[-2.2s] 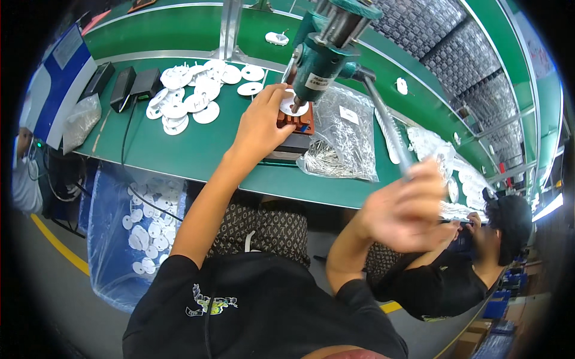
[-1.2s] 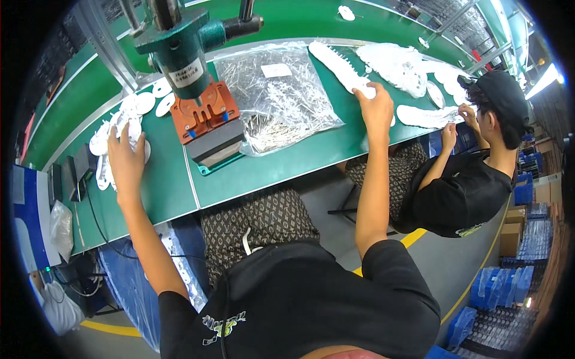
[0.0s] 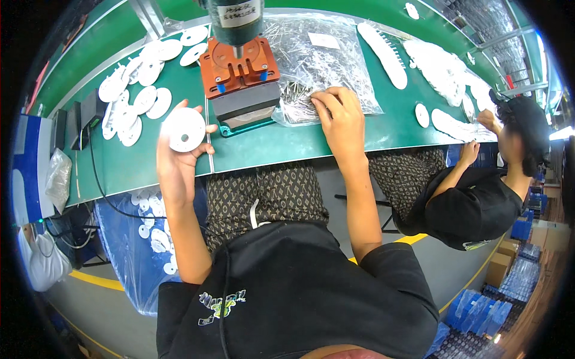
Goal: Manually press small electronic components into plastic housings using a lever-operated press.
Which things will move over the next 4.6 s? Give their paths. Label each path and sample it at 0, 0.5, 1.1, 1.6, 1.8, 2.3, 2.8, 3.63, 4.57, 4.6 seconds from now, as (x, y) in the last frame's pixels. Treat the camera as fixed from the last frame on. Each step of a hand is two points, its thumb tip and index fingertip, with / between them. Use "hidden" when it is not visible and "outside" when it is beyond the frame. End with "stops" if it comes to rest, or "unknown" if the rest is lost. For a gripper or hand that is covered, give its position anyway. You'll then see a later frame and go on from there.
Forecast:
white plastic disc: (184, 129) (217, 144) (240, 140) (240, 142) (235, 141) (236, 142) (232, 142) (256, 60) (238, 55) (238, 55)
small metal pin: (314, 95) (322, 96) (260, 149) (248, 161) (237, 151) (246, 158) hidden hidden hidden hidden
left hand: (161, 125)/(187, 104) (210, 131)/(205, 119) (238, 127)/(231, 125) (240, 130)/(229, 128) (234, 130)/(224, 127) (235, 132)/(224, 129) (229, 129)/(223, 126) (216, 129)/(223, 122) (231, 109)/(218, 87) (235, 102)/(220, 77)
right hand: (316, 104)/(317, 96) (330, 98)/(325, 93) (265, 153)/(263, 144) (260, 168)/(252, 159) (253, 170)/(246, 159) (254, 161)/(253, 155) (245, 169)/(237, 150) (269, 89)/(243, 66) (266, 116)/(256, 82) (266, 112)/(255, 78)

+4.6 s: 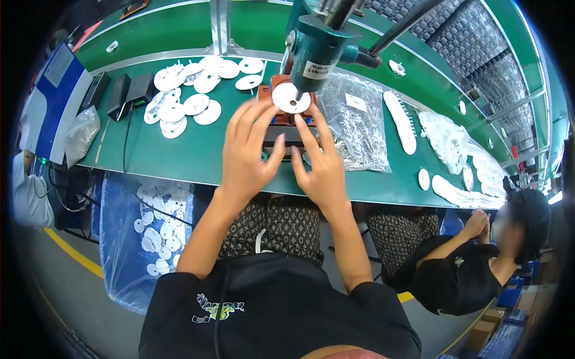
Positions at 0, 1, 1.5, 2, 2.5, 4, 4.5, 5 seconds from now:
press lever with red knob: (404, 24) (403, 118) (408, 27) stops
white plastic disc: (291, 97) (297, 96) (287, 118) (376, 146) (408, 150) stops
white plastic disc: (196, 104) (196, 104) (196, 104) (196, 104) (196, 105) (239, 161) (241, 167) (239, 166)
small metal pin: hidden hidden hidden hidden hidden (332, 144) (262, 174) (257, 172)
left hand: (278, 135)/(273, 110) (291, 121)/(289, 93) (288, 133)/(282, 104) (230, 143)/(227, 121) (191, 119)/(187, 107) (226, 148)/(233, 143) (235, 152)/(236, 144) (235, 152)/(234, 141)
right hand: (298, 151)/(300, 120) (487, 224)/(440, 227) (452, 73)/(467, 46) (359, 159)/(388, 148) (399, 149)/(414, 145) (334, 152)/(337, 147) (268, 179)/(266, 170) (263, 176)/(262, 171)

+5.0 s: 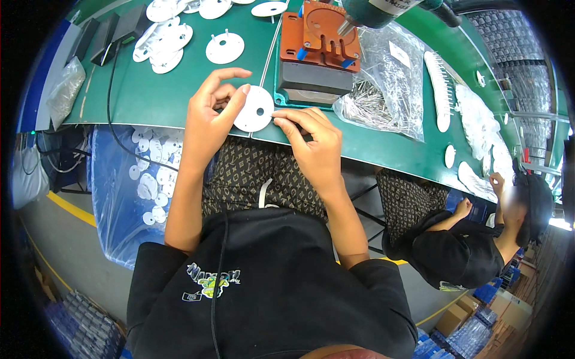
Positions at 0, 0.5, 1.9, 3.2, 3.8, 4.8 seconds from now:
white plastic disc: (252, 109) (247, 103) (322, 36) (346, 34) (322, 119) (442, 126)
left hand: (247, 90)/(247, 75) (244, 82)/(248, 77) (332, 65)/(316, 34) (339, 65)/(343, 24) (323, 133)/(327, 101) (224, 61)/(220, 44)
right hand: (280, 122)/(280, 115) (264, 125)/(263, 114) (468, 66)/(497, 60) (408, 136)/(427, 128) (314, 137)/(338, 137) (435, 122)/(447, 123)

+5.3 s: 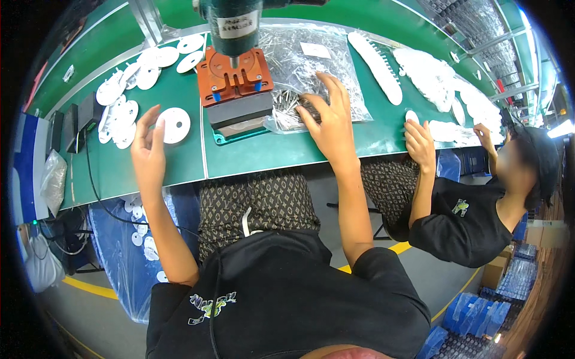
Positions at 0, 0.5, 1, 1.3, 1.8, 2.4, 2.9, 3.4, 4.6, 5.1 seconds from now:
white plastic disc: (172, 126) (178, 128) (181, 133) (192, 139) (194, 142) (197, 129) (236, 60) (235, 71) (298, 141) (398, 103)
small metal pin: hidden hidden (314, 107) (229, 143) (216, 147) hidden hidden hidden hidden hidden
left hand: (161, 123)/(157, 109) (194, 137)/(174, 109) (199, 144)/(179, 114) (209, 156)/(201, 127) (208, 160)/(204, 131) (206, 151)/(204, 135) (254, 95)/(233, 62) (248, 97)/(235, 50) (271, 172)/(267, 143) (188, 77)/(188, 62)
right hand: (301, 108)/(307, 100) (307, 105)/(310, 100) (318, 113)/(318, 110) (243, 143)/(243, 135) (226, 150)/(225, 140) (289, 139)/(285, 129) (283, 130)/(283, 118) unknown

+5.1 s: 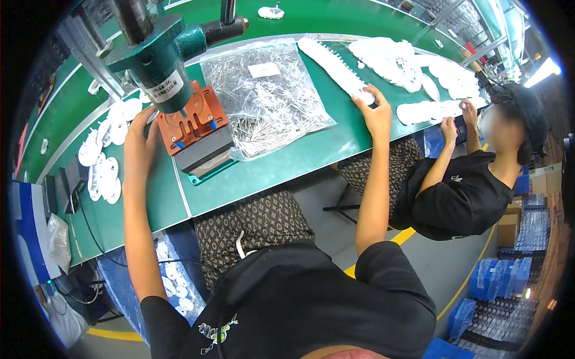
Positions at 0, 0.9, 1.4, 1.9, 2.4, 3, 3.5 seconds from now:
white plastic disc: (151, 115) (157, 183) (168, 183) (169, 184) (210, 194) (205, 195) (186, 105)
small metal pin: hidden hidden hidden (285, 128) (224, 189) hidden hidden
left hand: (156, 123)/(153, 108) (157, 198)/(156, 186) (166, 199)/(163, 187) (178, 195)/(170, 179) (225, 206)/(218, 192) (219, 207)/(210, 189) (214, 134)/(188, 105)
right hand: (353, 99)/(363, 91) (275, 130)/(285, 119) (274, 128)/(280, 122) (292, 130)/(289, 126) (228, 188)/(229, 181) (222, 202)/(219, 193) (256, 166)/(253, 157)

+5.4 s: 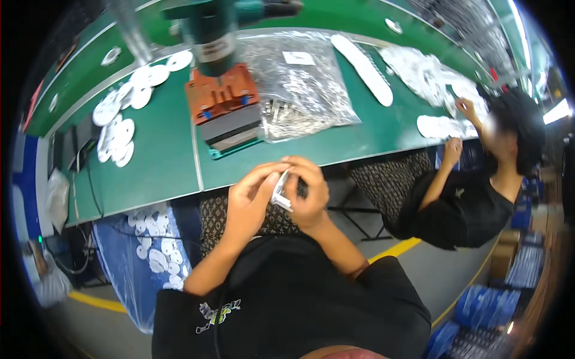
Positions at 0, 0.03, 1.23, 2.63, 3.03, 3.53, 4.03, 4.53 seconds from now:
white plastic disc: (281, 189) (282, 192) (389, 103) stops
white plastic disc: hidden hidden (146, 84) (190, 154) (203, 164) (208, 167) (204, 165) (200, 164)
small metal pin: hidden hidden hidden (286, 121) (225, 157) (227, 155) (227, 157) hidden
left hand: (280, 181)/(292, 171) (277, 183)/(288, 172) (150, 91)/(141, 72) (204, 165)/(185, 135) (214, 177)/(203, 143) (214, 180)/(208, 147) unknown
right hand: (288, 172)/(290, 166) (288, 174)/(291, 168) (379, 104)/(395, 96) (297, 116)/(293, 104) (239, 162)/(231, 151) (231, 159)/(237, 143) (228, 158)/(236, 144) (208, 156)/(212, 136)

